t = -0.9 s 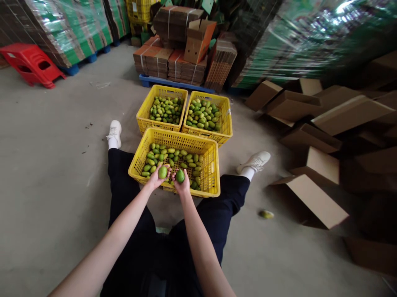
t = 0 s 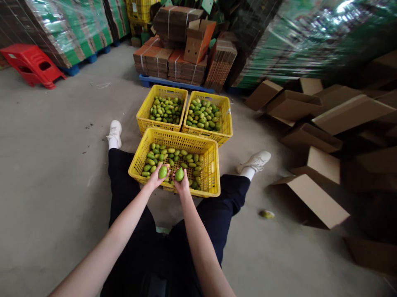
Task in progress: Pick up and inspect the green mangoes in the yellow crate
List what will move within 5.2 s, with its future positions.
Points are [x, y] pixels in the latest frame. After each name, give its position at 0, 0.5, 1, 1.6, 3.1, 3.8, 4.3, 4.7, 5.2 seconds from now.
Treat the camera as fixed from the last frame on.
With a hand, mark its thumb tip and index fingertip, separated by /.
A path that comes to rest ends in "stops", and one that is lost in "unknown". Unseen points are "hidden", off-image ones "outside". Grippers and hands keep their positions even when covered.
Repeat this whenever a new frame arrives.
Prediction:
green mango: [163, 172] [161, 172] [160, 171] [159, 171] [158, 172] [161, 182] [161, 180] [166, 183] [164, 182]
green mango: [179, 175] [182, 177] [182, 176] [181, 177] [181, 175] [178, 185] stops
left hand: [162, 163]/[166, 166] [164, 166]/[165, 167] [160, 164]/[164, 167] [160, 164]/[164, 166] [158, 165]/[163, 167] [159, 173]/[161, 173] [158, 173]/[161, 171] [160, 174]/[164, 172] [156, 175]/[160, 170]
right hand: [183, 167]/[180, 169] [183, 168]/[180, 172] [185, 168]/[180, 173] [183, 170]/[179, 172] [184, 169]/[181, 170] [182, 177]/[179, 173] [185, 177]/[178, 173] stops

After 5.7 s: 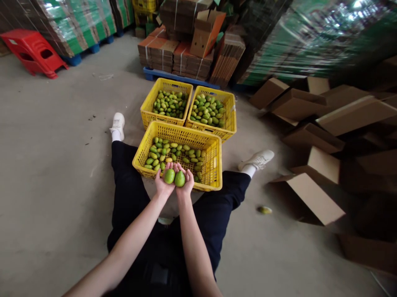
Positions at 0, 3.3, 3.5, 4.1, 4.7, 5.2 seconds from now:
left hand: [162, 168]/[166, 163] [159, 166]/[157, 170] [158, 166]/[157, 171] unknown
right hand: [187, 170]/[182, 168] [192, 163]/[194, 165] [182, 173]/[184, 175] [182, 174]/[181, 179] [182, 177]/[181, 178] [181, 170]/[179, 170]

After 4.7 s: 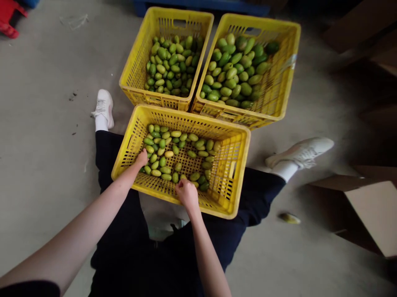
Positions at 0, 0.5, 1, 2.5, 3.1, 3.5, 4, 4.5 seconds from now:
yellow-green mango: hidden hidden hidden [158, 205] [138, 228] [139, 233] [133, 233] [140, 235]
large green mango: hidden hidden [191, 180] [175, 218] [156, 233] [155, 246] [152, 234] [156, 237]
left hand: [149, 160]/[146, 153] [169, 174]/[166, 173] [158, 165]/[160, 164] [157, 218]/[161, 199] [142, 236]/[140, 219] [142, 247]/[139, 220] [120, 239]/[144, 222] [141, 249]/[139, 221]
right hand: [179, 186]/[177, 188] [178, 178]/[176, 177] [188, 177]/[189, 175] [173, 226]/[177, 206] [154, 239]/[159, 227] [147, 256]/[159, 236] [152, 245]/[160, 217] [148, 247]/[160, 227]

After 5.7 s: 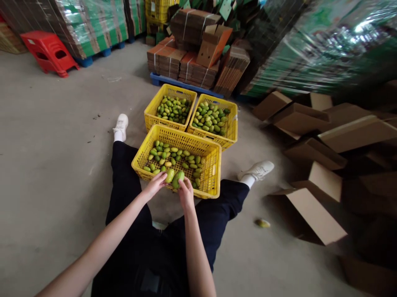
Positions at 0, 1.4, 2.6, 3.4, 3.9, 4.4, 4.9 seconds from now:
yellow-green mango: [170, 176] [168, 178] [174, 155] [192, 138] [187, 141] [189, 142] [191, 141]
large green mango: [178, 179] [188, 191] [192, 172] [213, 149] [204, 146] [200, 145] [199, 145]
left hand: [168, 174]/[169, 173] [169, 170]/[175, 176] [176, 149]/[179, 152] [191, 134]/[194, 139] [193, 148]/[187, 139] [189, 148]/[193, 140] [192, 148]/[192, 137]
right hand: [180, 179]/[180, 178] [192, 181]/[186, 183] [192, 160]/[188, 165] [214, 142]/[210, 142] [203, 144]/[204, 139] [197, 150]/[203, 142] [195, 151]/[204, 143]

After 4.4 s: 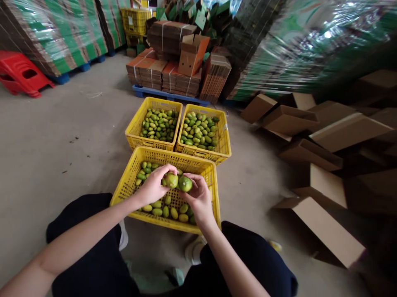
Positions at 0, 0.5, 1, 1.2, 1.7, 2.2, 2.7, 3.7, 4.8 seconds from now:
yellow-green mango: [171, 180] [173, 177] [175, 176] [175, 177] [175, 179] [174, 178] [175, 171] [163, 177] [161, 179]
left hand: [172, 187]/[176, 177] [175, 187]/[174, 173] [178, 168]/[175, 183] [178, 167]/[175, 184] [178, 168]/[175, 187] [176, 169]/[175, 184] [174, 175]/[180, 163] [169, 166]/[172, 170] [160, 166]/[168, 171]
right hand: [181, 191]/[188, 179] [179, 193]/[189, 180] [184, 177]/[180, 178] [183, 178]/[179, 180] [186, 176]/[178, 185] [185, 179]/[177, 185] [193, 180]/[190, 174] [188, 174]/[185, 180] [186, 173]/[181, 179]

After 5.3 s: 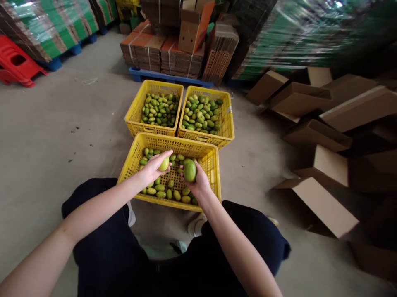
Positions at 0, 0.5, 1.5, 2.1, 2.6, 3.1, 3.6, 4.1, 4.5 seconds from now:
yellow-green mango: [164, 163] [165, 164] [171, 155] [167, 156] [166, 153] [167, 152] [165, 153] [162, 152] [166, 150]
large green mango: [190, 171] [190, 170] [189, 159] [188, 160] [188, 158] [187, 157] [185, 158] [190, 156] [193, 156]
left hand: [173, 151]/[170, 155] [170, 155]/[170, 156] [176, 147]/[175, 146] [171, 143]/[172, 147] [163, 138]/[170, 142] [169, 142]/[174, 148] [165, 144]/[170, 146] [165, 143]/[169, 144] [162, 136]/[172, 132]
right hand: [193, 160]/[189, 162] [192, 160]/[188, 162] [192, 143]/[188, 146] [189, 144]/[187, 146] [190, 143]/[188, 147] [189, 144]/[184, 149] [185, 147]/[185, 150] [193, 146]/[190, 142] [206, 145]/[198, 141]

